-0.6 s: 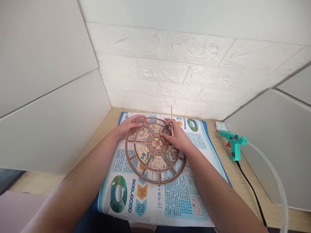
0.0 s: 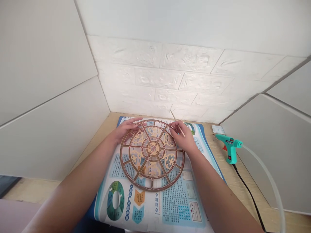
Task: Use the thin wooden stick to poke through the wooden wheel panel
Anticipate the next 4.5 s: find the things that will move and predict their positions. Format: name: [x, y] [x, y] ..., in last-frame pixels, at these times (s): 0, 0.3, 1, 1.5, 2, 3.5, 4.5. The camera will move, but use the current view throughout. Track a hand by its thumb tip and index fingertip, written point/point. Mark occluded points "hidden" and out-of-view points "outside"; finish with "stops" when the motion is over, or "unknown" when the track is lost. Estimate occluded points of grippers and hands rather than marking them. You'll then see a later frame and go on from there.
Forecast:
round wooden wheel panel: [153, 151] [153, 152] [152, 152] [152, 156] [152, 158] [146, 161] [151, 159]
thin wooden stick: [177, 123] [180, 124] [180, 127] [175, 125] [179, 121] [151, 118] [194, 99]
left hand: [139, 126]/[143, 119] [140, 126]/[143, 121] [141, 125]/[142, 124] [139, 127]/[140, 126] [141, 128]/[141, 129] stops
right hand: [169, 129]/[172, 128] [174, 130]/[179, 128] [172, 129]/[176, 128] [171, 132]/[175, 129] [187, 117]/[177, 117] [139, 124]/[142, 128] [172, 98]/[171, 105]

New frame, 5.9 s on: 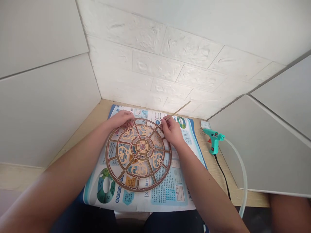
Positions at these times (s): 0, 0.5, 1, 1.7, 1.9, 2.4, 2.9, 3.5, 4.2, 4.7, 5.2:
round wooden wheel panel: [141, 150] [141, 151] [141, 153] [145, 153] [144, 153] [145, 154] [144, 153] [145, 151] [145, 151] [146, 143] [155, 132]
thin wooden stick: [174, 114] [166, 128] [176, 130] [176, 129] [173, 130] [176, 130] [172, 131] [172, 130] [173, 129] [180, 130] [183, 123]
left hand: [136, 120]/[134, 121] [136, 121]/[133, 121] [136, 121]/[134, 122] [137, 122]/[136, 124] [136, 121]/[136, 123] [136, 122]/[136, 123] [136, 122]/[135, 122] [138, 127]/[138, 123] [140, 127]/[138, 121] [138, 121]/[137, 117] [135, 122]/[141, 113]
right hand: [163, 119]/[162, 122] [165, 119]/[165, 121] [161, 128]/[168, 127] [163, 128]/[169, 126] [162, 129]/[168, 126] [162, 127]/[170, 124] [158, 132]/[167, 128] [158, 132]/[166, 129] [159, 130]/[166, 128] [167, 131]/[172, 127] [173, 122]/[180, 121]

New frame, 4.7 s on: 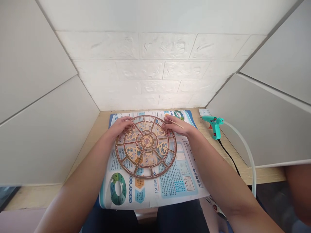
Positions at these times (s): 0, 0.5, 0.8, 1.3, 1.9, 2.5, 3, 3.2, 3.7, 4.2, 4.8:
round wooden wheel panel: [146, 143] [153, 131] [154, 131] [153, 130] [154, 130] [155, 124] [156, 121] [156, 120] stops
thin wooden stick: [175, 124] [177, 117] [178, 117] [177, 117] [176, 117] [182, 116] stops
left hand: [135, 124]/[134, 121] [132, 126]/[137, 116] [132, 126]/[135, 116] [134, 126]/[135, 115] [137, 127]/[136, 114] [136, 123]/[137, 116] [135, 125]/[137, 123] [137, 129]/[139, 122] [140, 135]/[142, 126] stops
right hand: [163, 128]/[169, 122] [168, 118]/[175, 115] [169, 118]/[175, 116] [169, 118]/[175, 116] [168, 118]/[174, 116] [172, 115]/[179, 114] [174, 113]/[181, 113] [175, 112]/[181, 112] stops

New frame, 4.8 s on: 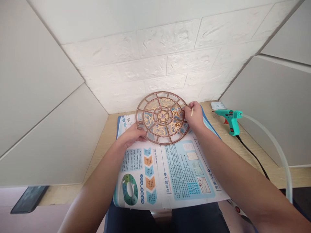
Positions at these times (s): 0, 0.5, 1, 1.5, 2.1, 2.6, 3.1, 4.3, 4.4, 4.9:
round wooden wheel panel: [163, 116] [163, 116] [164, 116] [157, 125] [151, 127] [150, 127] [151, 126] [154, 128] stops
thin wooden stick: [192, 111] [192, 111] [199, 111] [163, 116] [163, 124] [161, 126] [160, 126] [164, 121] [163, 121] [160, 122]
left hand: [148, 136]/[149, 128] [147, 134]/[148, 127] [144, 130]/[147, 126] [139, 139]/[148, 130] [139, 142]/[145, 133] [139, 143]/[144, 134] [139, 144]/[145, 134] [141, 144]/[144, 141] [141, 143]/[143, 141] [138, 133]/[145, 133]
right hand: [184, 109]/[191, 108] [185, 109]/[191, 108] [189, 102]/[189, 106] [149, 128]/[150, 131] [146, 132]/[145, 134] [145, 133]/[144, 135] [143, 135]/[143, 138] [148, 129]/[151, 133] [147, 130]/[150, 134] [156, 120]/[157, 124]

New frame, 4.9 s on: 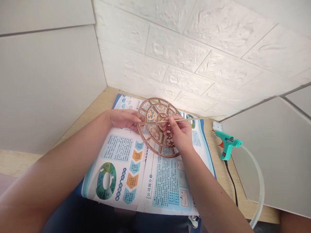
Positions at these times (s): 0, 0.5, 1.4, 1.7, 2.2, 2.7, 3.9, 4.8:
round wooden wheel panel: [162, 126] [164, 122] [164, 120] [164, 120] [163, 120] [165, 120] [163, 123] [160, 120]
thin wooden stick: [171, 121] [184, 121] [178, 120] [179, 122] [175, 122] [181, 123] [170, 121] [190, 119]
left hand: [141, 123]/[147, 125] [143, 129]/[157, 117] [143, 125]/[154, 107] [145, 126]/[155, 107] [146, 128]/[157, 109] [146, 130]/[158, 114] [140, 132]/[151, 120] [149, 122]/[156, 110]
right hand: [169, 117]/[165, 121] [162, 119]/[160, 119] [160, 120]/[158, 123] [158, 121]/[154, 123] [155, 121]/[152, 124] [156, 122]/[152, 123] [147, 124]/[143, 128] [167, 117]/[163, 118]

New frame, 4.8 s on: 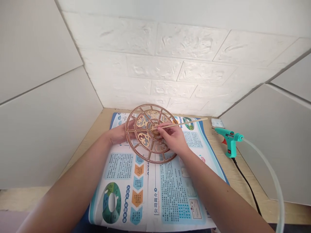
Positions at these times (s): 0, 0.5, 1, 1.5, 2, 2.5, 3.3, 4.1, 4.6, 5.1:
round wooden wheel panel: [153, 131] [152, 131] [152, 131] [152, 136] [150, 137] [151, 136] [152, 131] stops
thin wooden stick: [180, 124] [175, 128] [172, 128] [179, 128] [175, 127] [176, 127] [183, 126] [172, 128] [188, 116] [185, 115]
left hand: [142, 136]/[148, 122] [141, 137]/[148, 122] [140, 137]/[147, 123] [139, 133]/[142, 130] [137, 135]/[140, 132] [139, 135]/[143, 131] [133, 130]/[144, 133] [133, 133]/[145, 132] [132, 132]/[144, 133] [131, 131]/[144, 128]
right hand: [157, 127]/[156, 128] [153, 129]/[151, 130] [150, 129]/[149, 131] [155, 125]/[154, 124] [152, 126]/[151, 126] [153, 125]/[152, 126] [158, 128]/[159, 131] [152, 135]/[152, 139] [169, 118]/[170, 126] [169, 120]/[170, 129]

